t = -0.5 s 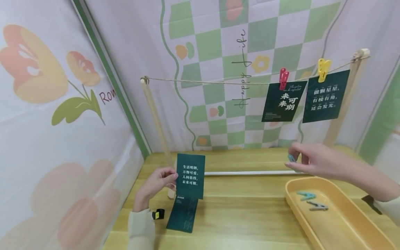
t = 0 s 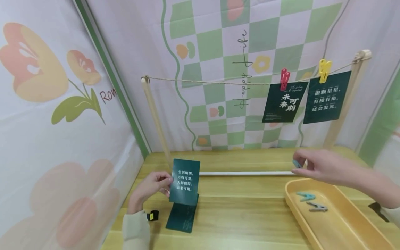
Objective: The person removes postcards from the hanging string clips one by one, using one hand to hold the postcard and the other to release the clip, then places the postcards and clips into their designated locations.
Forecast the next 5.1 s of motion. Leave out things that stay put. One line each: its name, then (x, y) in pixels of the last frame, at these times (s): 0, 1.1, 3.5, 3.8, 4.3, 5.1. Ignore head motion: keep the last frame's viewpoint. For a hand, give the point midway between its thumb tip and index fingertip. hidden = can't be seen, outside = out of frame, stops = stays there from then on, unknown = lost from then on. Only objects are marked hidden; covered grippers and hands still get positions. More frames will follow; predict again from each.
green postcard with four lines of text (生活明朗): (185, 181) (178, 200) (181, 208) (181, 212) stops
teal clothespin: (297, 165) (306, 197) (330, 218) stops
left hand: (182, 182) (180, 196) (176, 207) (178, 201) (188, 185) (207, 166)
right hand: (302, 170) (314, 199) (328, 207) (325, 186) (307, 157) (312, 110)

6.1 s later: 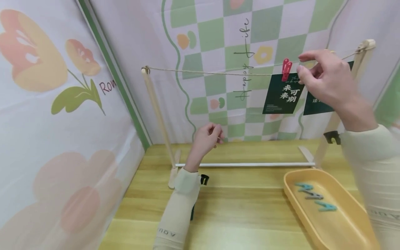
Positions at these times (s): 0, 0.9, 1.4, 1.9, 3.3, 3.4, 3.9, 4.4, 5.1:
green postcard with large characters (未来可期): (284, 94) (284, 94) (284, 94) (287, 97) (286, 99) (286, 99) (285, 101) (281, 101) (267, 109)
red clothespin: (286, 70) (286, 70) (286, 70) (286, 70) (285, 72) (286, 71) (289, 63) (296, 58) (298, 73)
left hand: (230, 130) (257, 105) (268, 105) (280, 106) (278, 107) (278, 107) (275, 110) (271, 111) (257, 117)
right hand: (308, 64) (300, 53) (296, 60) (295, 61) (291, 60) (292, 59) (299, 49) (310, 40) (307, 60)

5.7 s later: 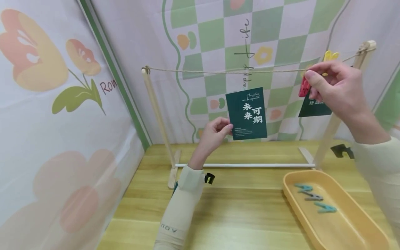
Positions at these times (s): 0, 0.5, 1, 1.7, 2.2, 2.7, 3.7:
green postcard with large characters (未来可期): (247, 114) (228, 125) (219, 133) (200, 139) (196, 150) (196, 160) (182, 181)
red clothespin: (305, 86) (309, 106) (308, 120) (314, 135) (310, 147) (313, 153) (320, 179)
left hand: (241, 126) (224, 135) (214, 144) (197, 149) (193, 161) (191, 169) (176, 185)
right hand: (314, 76) (316, 97) (314, 113) (317, 131) (313, 147) (316, 155) (323, 185)

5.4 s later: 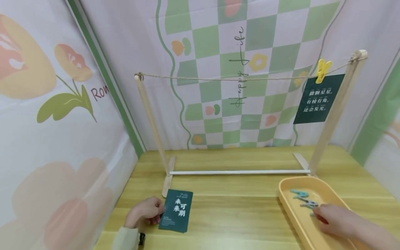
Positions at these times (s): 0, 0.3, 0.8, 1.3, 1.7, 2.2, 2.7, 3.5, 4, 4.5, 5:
green postcard with large characters (未来可期): (176, 210) (177, 210) (164, 209) stops
red clothespin: hidden (323, 220) (333, 228) stops
left hand: (171, 212) (170, 213) (169, 207) (179, 191) (184, 174) (190, 158) (209, 151) (244, 132) (261, 116) (282, 112) (291, 114)

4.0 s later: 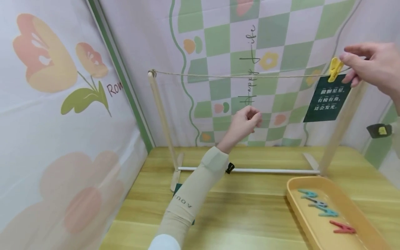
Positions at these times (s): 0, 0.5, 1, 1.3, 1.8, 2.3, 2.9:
yellow clothespin: (335, 69) (335, 70) (335, 72) (336, 72) (337, 71) (337, 72) (348, 54)
left hand: (271, 114) (292, 111) (301, 113) (309, 114) (313, 114) (316, 119) (306, 120)
right hand: (353, 51) (343, 58) (343, 62) (345, 61) (347, 59) (347, 60) (361, 40)

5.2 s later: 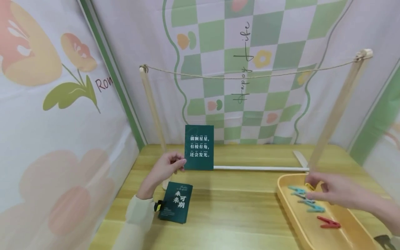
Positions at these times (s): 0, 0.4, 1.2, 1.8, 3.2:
green postcard with three lines of text (做颗星星): (199, 147) (185, 168) (176, 194) (174, 198) (178, 202)
yellow clothespin: (310, 185) (319, 217) (324, 225) (324, 225) (323, 222)
left hand: (194, 162) (178, 180) (170, 204) (169, 207) (174, 204)
right hand: (314, 191) (325, 221) (329, 230) (327, 229) (325, 227)

